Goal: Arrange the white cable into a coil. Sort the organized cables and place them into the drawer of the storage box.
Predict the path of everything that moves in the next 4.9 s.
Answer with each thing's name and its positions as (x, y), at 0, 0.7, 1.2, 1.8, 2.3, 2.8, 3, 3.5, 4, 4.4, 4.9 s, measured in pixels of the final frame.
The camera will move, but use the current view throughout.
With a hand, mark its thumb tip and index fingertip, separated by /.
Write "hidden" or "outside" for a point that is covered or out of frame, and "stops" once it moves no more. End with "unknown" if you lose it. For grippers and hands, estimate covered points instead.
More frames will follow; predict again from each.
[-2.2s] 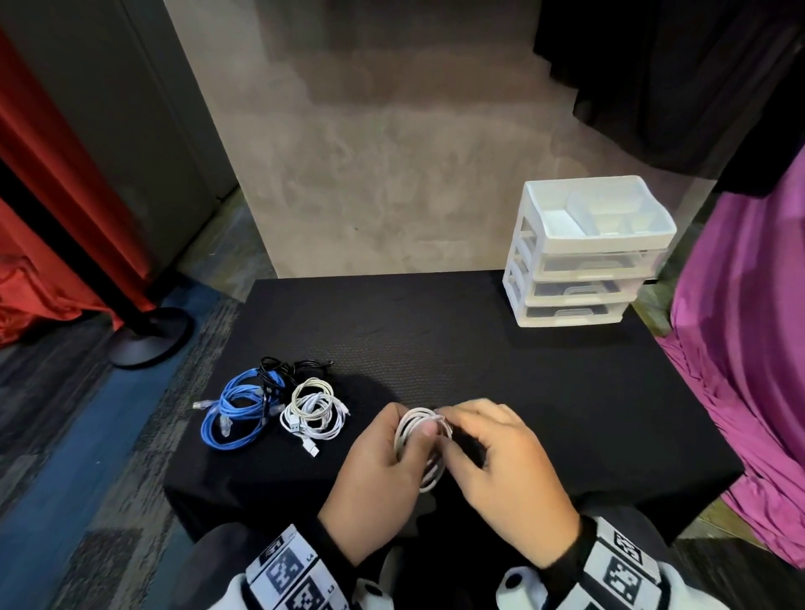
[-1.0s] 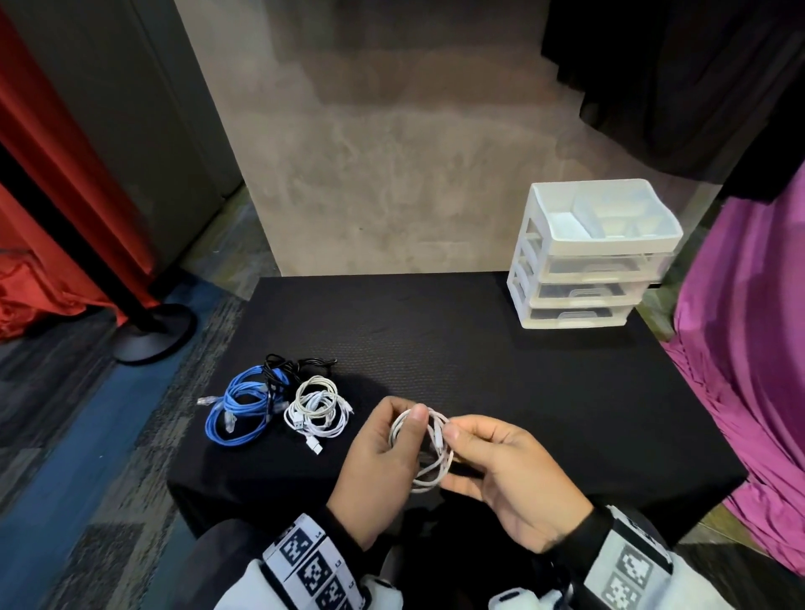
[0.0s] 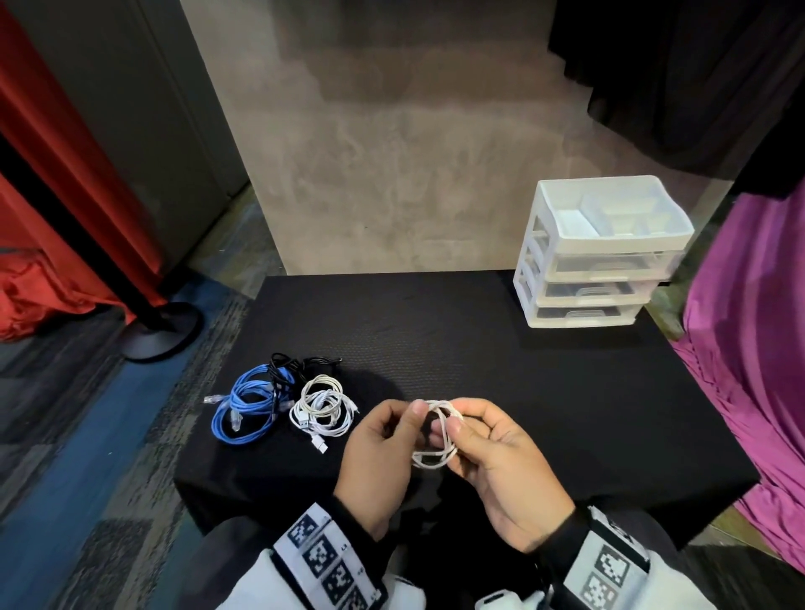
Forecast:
white cable: (435, 434) (415, 450) (427, 422) (337, 400) (359, 398) (359, 398) (359, 398) (359, 398) (359, 398) hidden hidden
clear plastic drawer: (585, 314) (585, 314) (585, 314) (585, 314) (585, 314) (585, 314) (596, 315) (617, 350) (594, 347) stops
left hand: (423, 403)/(429, 425) (379, 381)/(405, 405) (408, 417)/(419, 424) (334, 377)/(316, 388) (350, 364)/(342, 357) (577, 266)/(578, 252) (602, 278)/(599, 261) (587, 287)/(586, 269) unknown
right hand: (447, 421)/(440, 410) (431, 437)/(425, 420) (443, 401)/(440, 398) (455, 436)/(449, 435) (523, 377)/(517, 383) (590, 320)/(596, 314) (598, 312)/(600, 311) (620, 379)/(621, 374) unknown

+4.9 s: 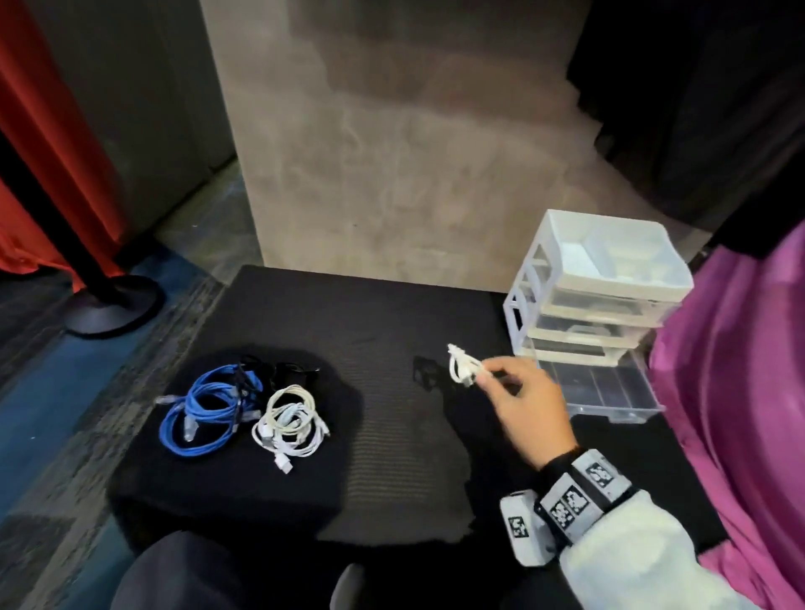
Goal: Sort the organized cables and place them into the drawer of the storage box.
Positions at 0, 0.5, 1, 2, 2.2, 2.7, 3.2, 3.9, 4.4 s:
cream cable: (291, 410) (291, 410) (291, 410) hidden hidden hidden (586, 370) stops

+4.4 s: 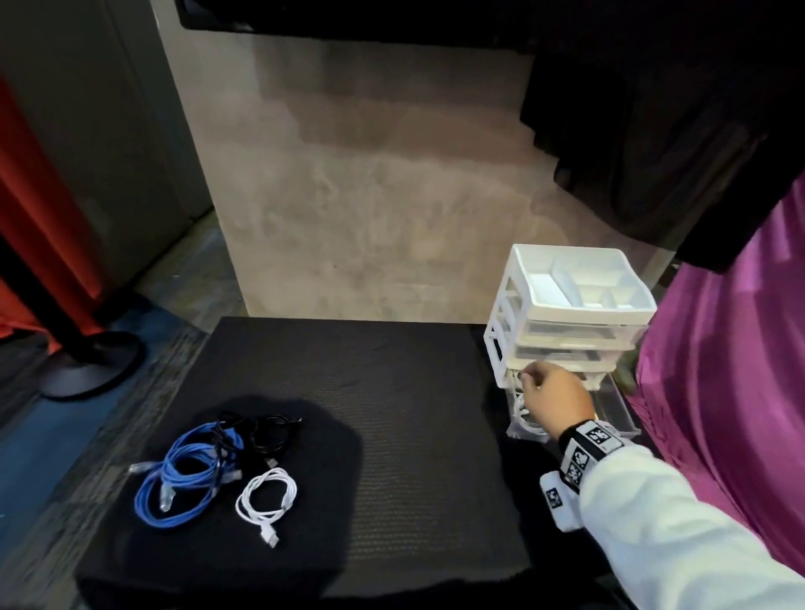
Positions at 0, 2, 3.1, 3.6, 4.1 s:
clear plastic drawer: (579, 411) hidden (522, 386) stops
clear plastic drawer: (567, 357) (567, 357) (582, 365) (607, 396) (583, 403)

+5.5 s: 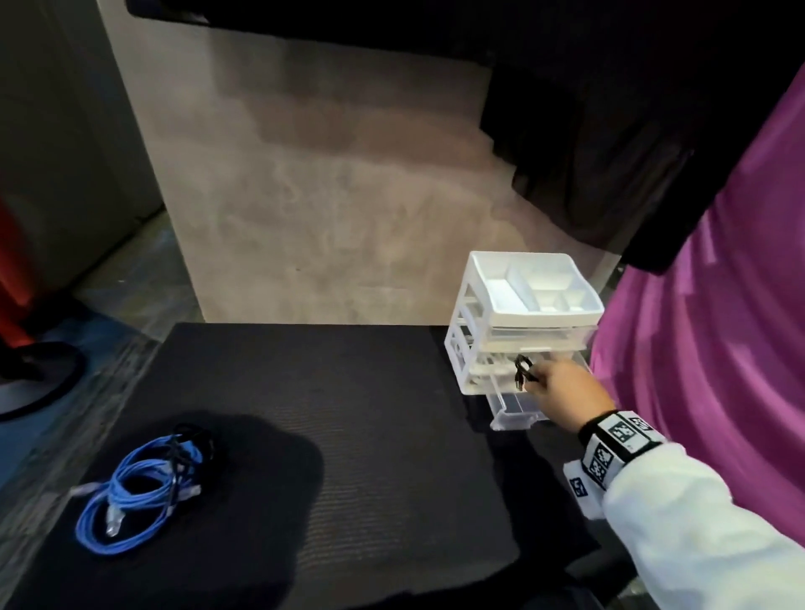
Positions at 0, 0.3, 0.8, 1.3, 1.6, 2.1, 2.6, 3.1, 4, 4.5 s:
black cable: (190, 455) (190, 455) hidden hidden hidden hidden (595, 366) (595, 366) hidden hidden
clear plastic drawer: (535, 400) (535, 400) (535, 400) (535, 400) (535, 400) (535, 400) (535, 383) (536, 370) (524, 361) (524, 361)
clear plastic drawer: (537, 338) (537, 338) (537, 338) (537, 338) (537, 338) (537, 338) (537, 338) (537, 338) (592, 368) (562, 365)

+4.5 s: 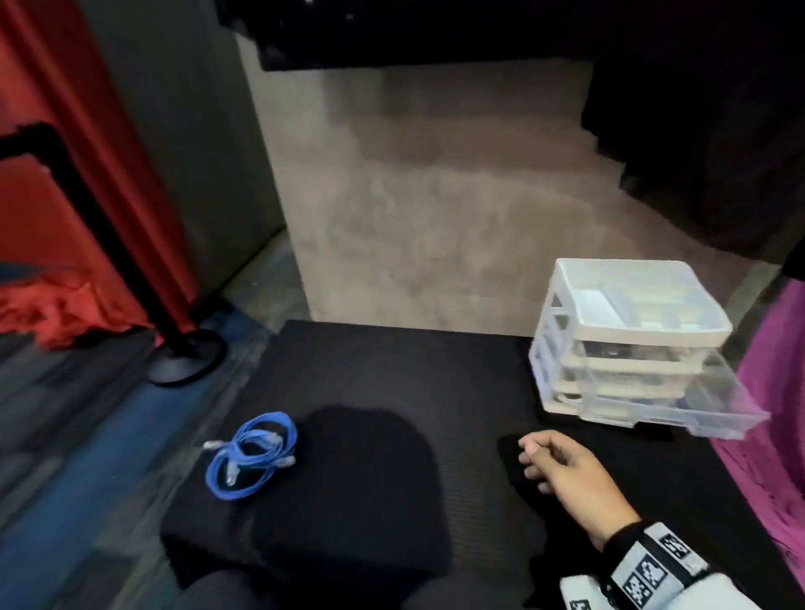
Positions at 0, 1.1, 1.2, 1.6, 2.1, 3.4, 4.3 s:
blue ethernet cable: (254, 450) hidden hidden hidden (617, 365) stops
blue ethernet cable: (267, 435) (267, 435) (267, 435) (267, 435) (267, 435) hidden (663, 375)

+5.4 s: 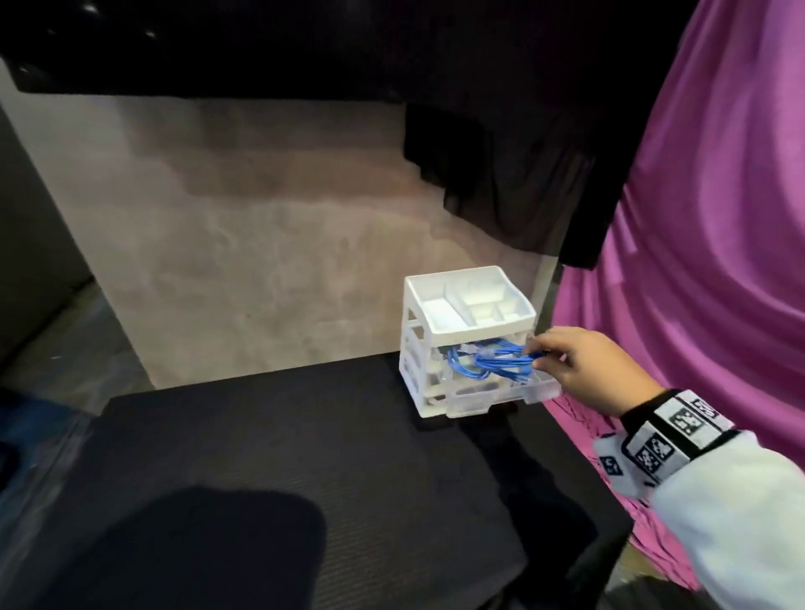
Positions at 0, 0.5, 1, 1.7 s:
clear plastic drawer: (498, 381) (498, 381) (490, 366) (481, 348)

